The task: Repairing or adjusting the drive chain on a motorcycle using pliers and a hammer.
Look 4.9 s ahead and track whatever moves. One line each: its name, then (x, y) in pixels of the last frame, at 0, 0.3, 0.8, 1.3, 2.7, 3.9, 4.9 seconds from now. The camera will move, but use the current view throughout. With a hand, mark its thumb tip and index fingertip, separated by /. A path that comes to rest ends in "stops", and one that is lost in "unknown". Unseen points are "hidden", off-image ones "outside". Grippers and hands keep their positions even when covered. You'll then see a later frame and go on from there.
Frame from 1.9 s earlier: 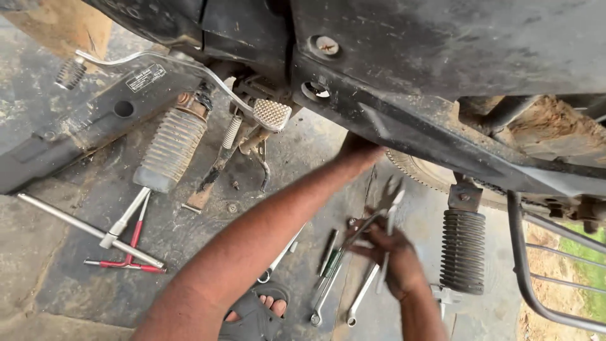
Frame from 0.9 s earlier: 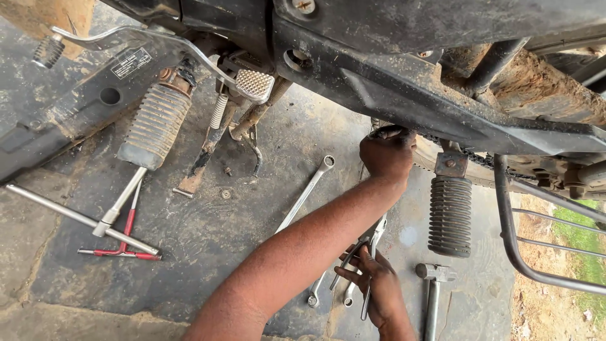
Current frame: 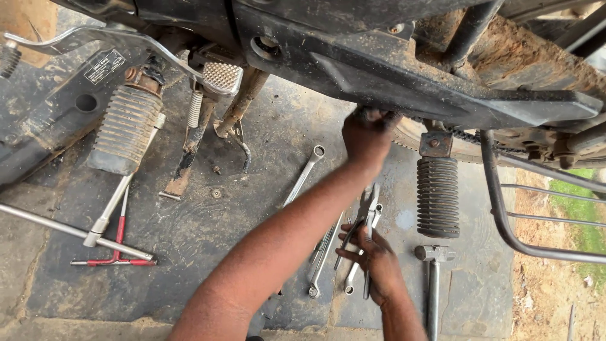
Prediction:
steel pliers: (364, 220) (385, 188) (389, 196) (365, 202) (385, 161) (392, 172) (370, 236)
black drive chain: (459, 135) (415, 114) (480, 148) hidden (468, 140) (469, 150) (415, 105)
left hand: (393, 111)/(384, 118) (384, 96)/(376, 88) (377, 109)/(374, 101) (368, 105)/(362, 112) (390, 113)/(377, 104) (392, 122)/(386, 110) (318, 88)/(313, 89)
right hand: (367, 226)/(348, 226) (367, 195)/(363, 191) (372, 172)/(369, 180) (348, 221)/(346, 196) (389, 166)/(378, 156) (381, 215)/(378, 177) (359, 229)/(354, 215)

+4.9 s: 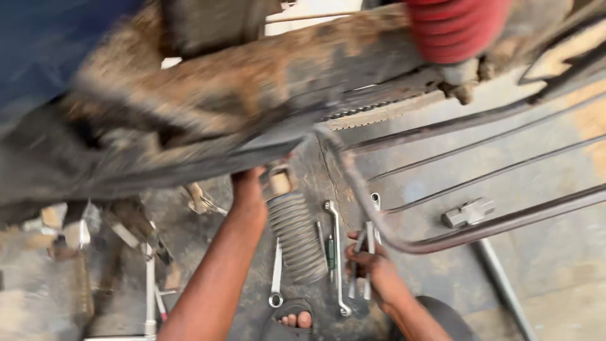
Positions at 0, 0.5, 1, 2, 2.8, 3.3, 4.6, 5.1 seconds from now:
steel pliers: (364, 254) (350, 267) (341, 272) hidden (328, 232) (342, 249) stops
black drive chain: (360, 110) (366, 129) (358, 142) hidden hidden hidden (402, 153) (405, 154)
left hand: (258, 142)/(262, 141) (254, 184)/(251, 167) (245, 188)/(251, 168) (249, 182)/(250, 167) (262, 191)/(266, 175) (235, 198)/(238, 188) (333, 189)/(332, 185) (336, 187)/(328, 187)
right hand: (352, 250)/(349, 236) (333, 259)/(333, 239) (318, 228)/(326, 222) (293, 332)/(296, 322) (319, 229)/(324, 221) (384, 225)/(393, 215) (355, 182)/(354, 175) (352, 185)/(351, 182)

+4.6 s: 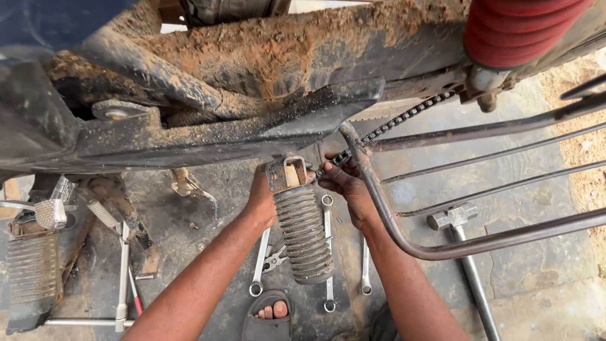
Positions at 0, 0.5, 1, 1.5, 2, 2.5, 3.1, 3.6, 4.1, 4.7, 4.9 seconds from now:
small chain master link: hidden hidden hidden hidden hidden hidden hidden hidden (317, 179) (318, 182) (322, 195)
left hand: (306, 175)/(305, 171) (309, 174)/(300, 174) (310, 192)/(304, 179) (304, 187)/(304, 185) (313, 176)/(308, 182) (313, 180)/(316, 183) (305, 176)/(301, 179) (309, 186)/(306, 185) (306, 181)/(304, 185) (309, 192)/(305, 178) (314, 204)/(313, 191)
right hand: (329, 166)/(329, 157) (326, 169)/(326, 166) (323, 173)/(325, 166) (328, 169)/(324, 165) (331, 170)/(324, 160) (319, 185)/(319, 174) (323, 188)/(330, 176) (338, 169)/(324, 165) (321, 173)/(322, 175) (332, 172)/(327, 173) (341, 174)/(333, 170)

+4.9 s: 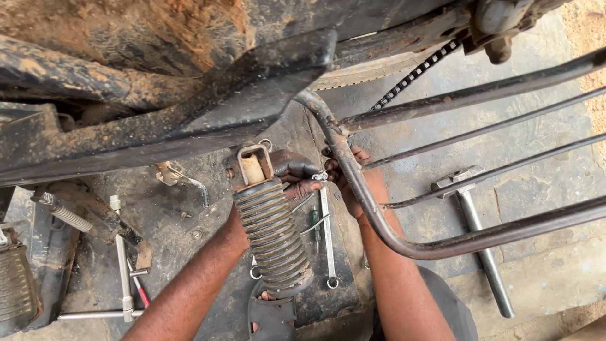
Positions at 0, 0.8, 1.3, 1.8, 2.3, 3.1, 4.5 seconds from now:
black drive chain: (394, 93) (462, 71) stops
small chain master link: (319, 176) (361, 266) (327, 331) outside outside outside outside
left hand: (310, 187)/(309, 171) (349, 269)/(351, 260) outside/(318, 331) outside outside outside/(374, 323) (367, 297)/(369, 289)
right hand: (342, 149)/(334, 144) (364, 284)/(368, 259) (346, 336)/(345, 316) outside outside outside/(399, 328) outside

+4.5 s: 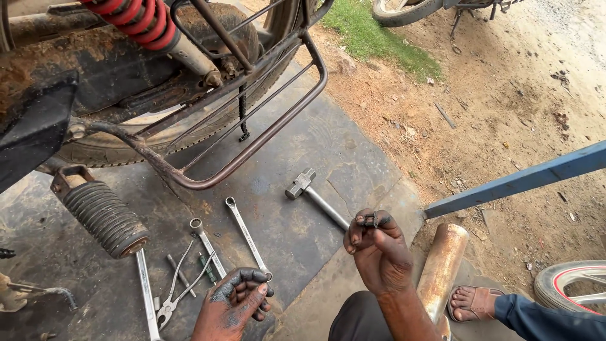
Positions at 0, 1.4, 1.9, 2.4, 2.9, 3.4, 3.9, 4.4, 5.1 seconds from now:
small chain master link: (371, 221) (348, 212) (235, 270) hidden hidden hidden hidden hidden hidden
left hand: (261, 285)/(264, 280) (275, 307)/(275, 309) (194, 298)/(207, 294) (86, 337)/(120, 314) outside/(99, 334) outside outside outside outside
right hand: (376, 232)/(376, 224) (361, 213)/(359, 205) (237, 280)/(236, 269) (232, 228)/(237, 223) (199, 227)/(199, 224) (195, 219)/(197, 213) outside (157, 268)/(160, 265) (156, 147)/(161, 144)

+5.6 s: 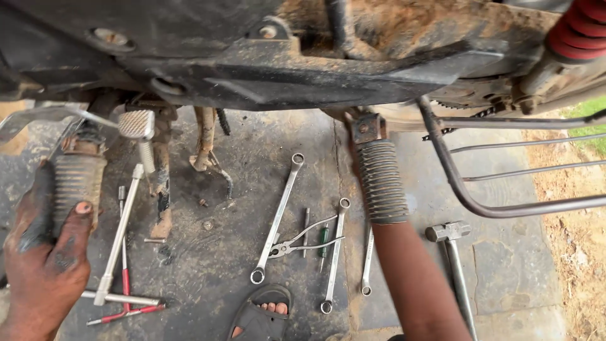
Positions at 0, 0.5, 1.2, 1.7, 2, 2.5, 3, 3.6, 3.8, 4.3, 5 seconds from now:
black drive chain: (445, 131) (392, 103) (346, 116) (343, 115) (336, 131) (328, 136) (334, 140) (332, 140) (330, 146) (342, 153) (370, 203)
left hand: (84, 210)/(56, 176) (82, 228)/(71, 206) (74, 225)/(53, 202) (66, 219)/(39, 184) (68, 214)/(35, 181) (67, 213)/(37, 180) (75, 217)/(49, 192) (79, 210)/(48, 183) (83, 209)/(55, 183) (148, 233)/(140, 205) (298, 274)/(301, 248)
right hand: (371, 105)/(360, 114) (393, 120)/(390, 126) (380, 138)/(413, 117) (415, 127)/(444, 113) (375, 146)/(400, 130) (381, 128)/(415, 107) (412, 134)/(445, 114) (356, 150)/(358, 133) (356, 157)/(355, 146) (411, 166)/(408, 163) (393, 240)/(398, 233)

